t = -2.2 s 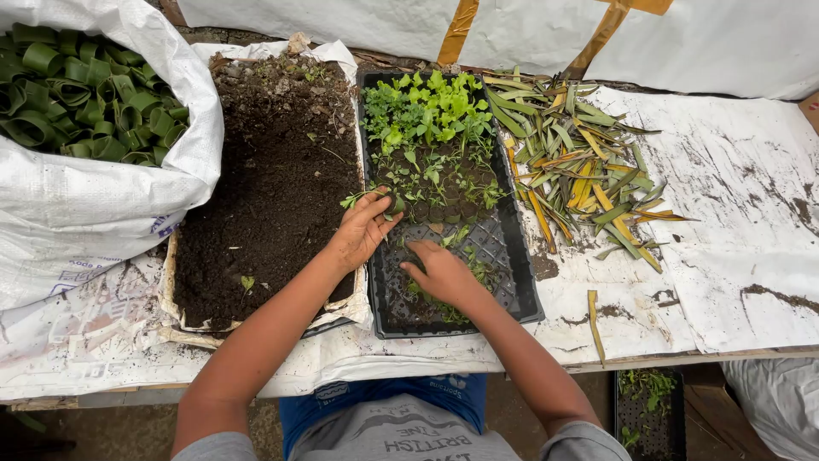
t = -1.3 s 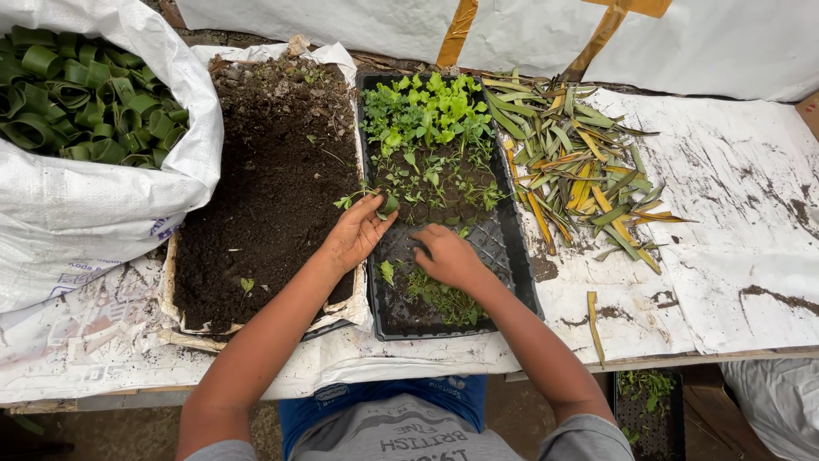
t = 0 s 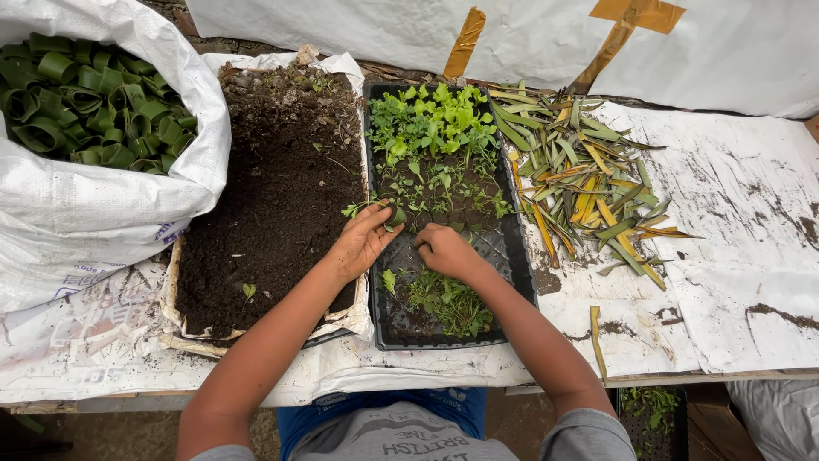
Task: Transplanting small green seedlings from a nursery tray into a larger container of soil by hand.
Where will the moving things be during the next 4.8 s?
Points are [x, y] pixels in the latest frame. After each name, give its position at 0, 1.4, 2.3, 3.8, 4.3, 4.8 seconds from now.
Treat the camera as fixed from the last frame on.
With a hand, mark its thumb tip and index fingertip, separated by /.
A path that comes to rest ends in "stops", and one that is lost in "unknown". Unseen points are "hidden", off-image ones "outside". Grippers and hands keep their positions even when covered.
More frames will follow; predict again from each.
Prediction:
green leaf pot with seedling: [394, 215] [384, 213] [396, 226] [388, 213] [388, 232] [388, 232]
bunch of loose green seedlings: [449, 302] [453, 298] [427, 313] [444, 304] stops
left hand: [386, 212]/[388, 200] [380, 210]/[376, 201] [403, 228]/[394, 214] [394, 218]/[392, 201] [168, 112]/[171, 88] [161, 156]/[161, 151]
right hand: [423, 242]/[417, 242] [403, 281]/[390, 276] [421, 263]/[427, 232] [401, 241]/[404, 221] [312, 303]/[313, 240] [326, 259]/[310, 242]

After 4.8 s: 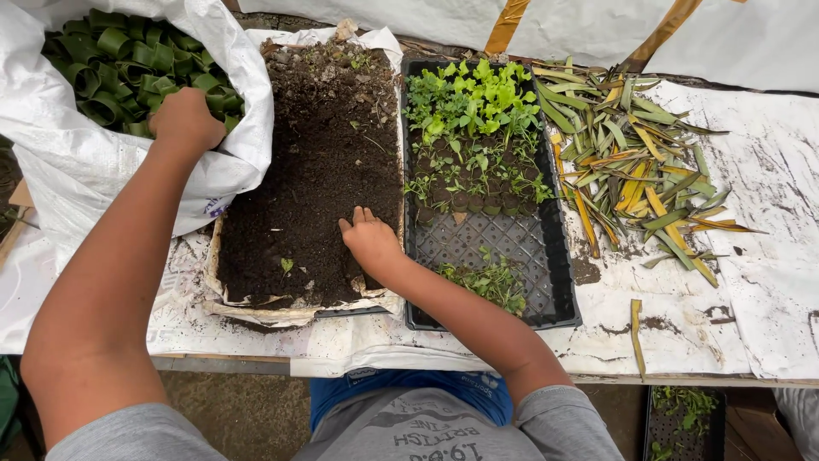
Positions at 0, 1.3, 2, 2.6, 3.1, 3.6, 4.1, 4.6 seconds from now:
rolled green leaf ring: hidden [309, 190] [319, 214] [308, 202] hidden hidden hidden hidden
left hand: [207, 129]/[207, 125] [311, 199]/[313, 175] [231, 116]/[225, 91] [305, 203]/[313, 196] [116, 48]/[108, 21] [139, 101]/[125, 63] [309, 225]/[318, 204] [319, 217]/[309, 202]
right hand: [359, 237]/[344, 219] [358, 234]/[342, 214] [362, 235]/[343, 211] [359, 231]/[342, 209] [369, 236]/[343, 208] [367, 239]/[342, 209] [353, 227]/[344, 210] [367, 263]/[361, 227]

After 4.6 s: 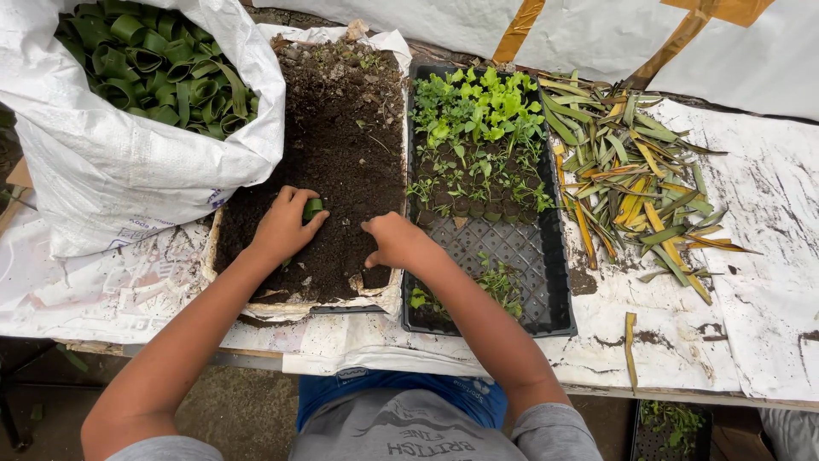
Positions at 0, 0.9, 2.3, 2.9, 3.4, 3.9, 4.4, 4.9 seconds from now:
rolled green leaf ring: [312, 207] [314, 217] [285, 196] [292, 200] [292, 201] [296, 201] [300, 206] [301, 207]
left hand: [323, 213]/[313, 197] [317, 220]/[316, 211] [293, 196]/[287, 180] [299, 199]/[294, 183] [301, 200]/[296, 184] [305, 202]/[301, 186] [308, 204]/[305, 190] [309, 206]/[307, 192]
right hand: [367, 261]/[363, 226] [352, 203]/[349, 183] [292, 288]/[299, 266] [357, 236]/[343, 221] [323, 214]/[326, 188] [332, 214]/[350, 175] [325, 201]/[359, 172] [328, 223]/[339, 202]

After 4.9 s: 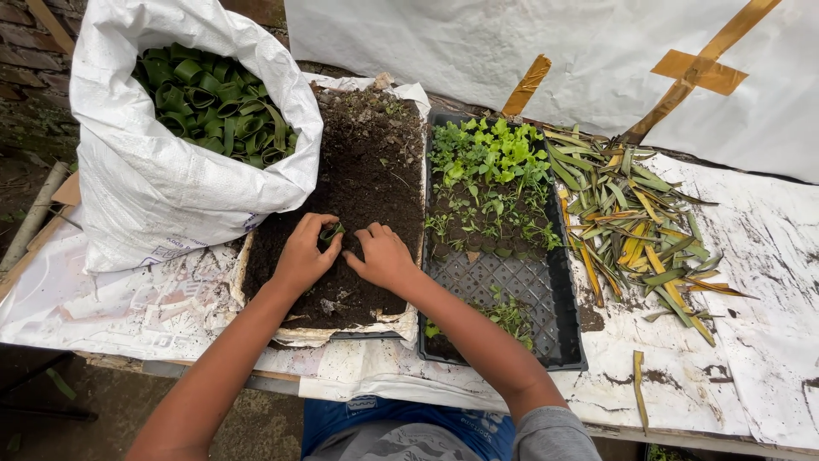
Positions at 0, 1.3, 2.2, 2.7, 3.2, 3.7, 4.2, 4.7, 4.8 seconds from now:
rolled green leaf ring: [329, 234] [331, 237] [332, 237] [332, 237] [331, 237] [328, 239] [328, 241] [353, 254] [362, 255]
left hand: [337, 234]/[336, 221] [339, 236]/[337, 225] [340, 236]/[339, 226] [339, 235]/[339, 226] [339, 236]/[339, 226] [336, 235]/[337, 228] [336, 244]/[336, 229] [360, 258]/[363, 241] [367, 261]/[370, 244]
right hand: [348, 252]/[359, 233] [368, 220]/[381, 211] [368, 222]/[383, 212] [361, 221]/[382, 209] [349, 211]/[352, 209] [353, 235]/[373, 201] [354, 238]/[375, 214] [382, 216]/[371, 216] [394, 209]/[379, 206]

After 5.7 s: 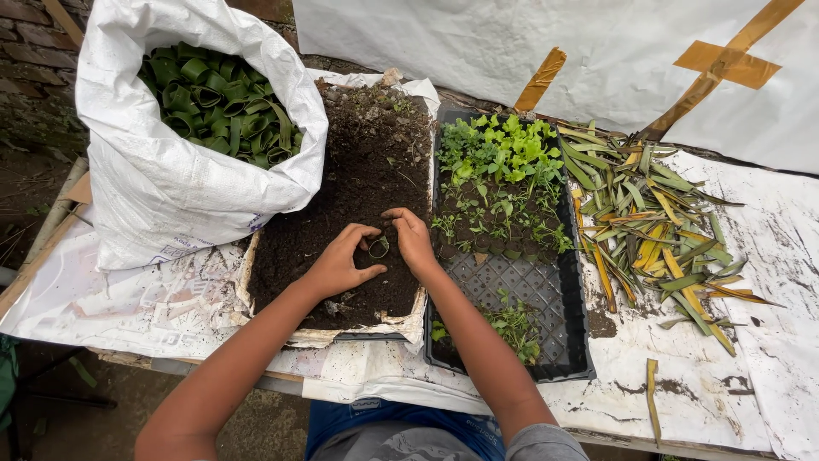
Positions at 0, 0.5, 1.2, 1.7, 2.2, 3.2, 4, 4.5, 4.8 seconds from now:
left hand: [382, 267]/[379, 233] [376, 256]/[376, 232] [377, 257]/[376, 237] [378, 263]/[370, 223] [372, 263]/[368, 229] [380, 275]/[378, 244] [386, 284]/[375, 245] stops
right hand: [396, 219]/[381, 213] [393, 253]/[384, 226] [391, 241]/[383, 223] [384, 230]/[378, 220] [393, 269]/[390, 245] [395, 227]/[397, 221] [502, 279]/[492, 261] [543, 316]/[546, 313] [560, 322]/[557, 310]

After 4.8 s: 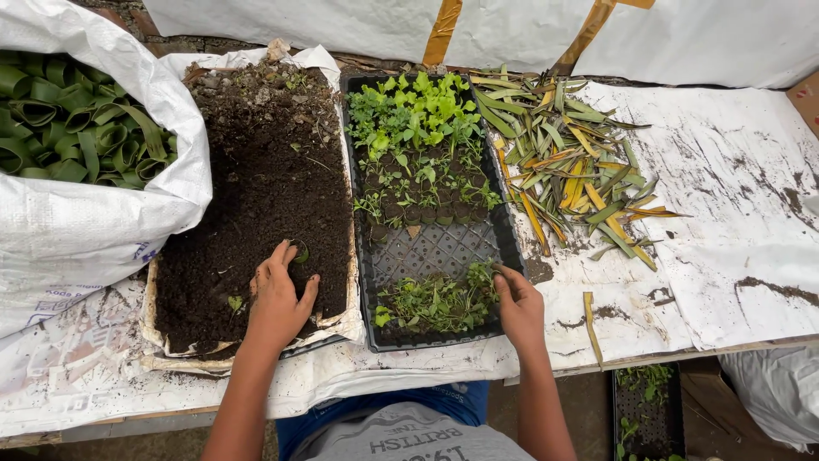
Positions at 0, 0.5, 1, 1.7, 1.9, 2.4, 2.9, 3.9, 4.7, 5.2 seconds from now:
small green seedling: [482, 269] [491, 261] [500, 250] [477, 248] [484, 244] [500, 252] [417, 250] [386, 274] [320, 236] [289, 233]
left hand: [313, 279]/[286, 243] [312, 279]/[286, 245] [315, 278]/[295, 251] [308, 266]/[296, 227] [308, 260]/[290, 225] [313, 251]/[301, 224] [417, 263]/[429, 253] [421, 284]/[419, 277] [341, 248]/[338, 217] [296, 246]/[290, 214]
right hand: [500, 277]/[496, 266] [504, 269]/[505, 257] [524, 266]/[528, 248] [488, 257]/[495, 237] [482, 269]/[492, 243] [517, 252]/[515, 245] [437, 265]/[436, 257] [427, 289]/[426, 282] [404, 281]/[396, 259] [359, 265]/[344, 243]

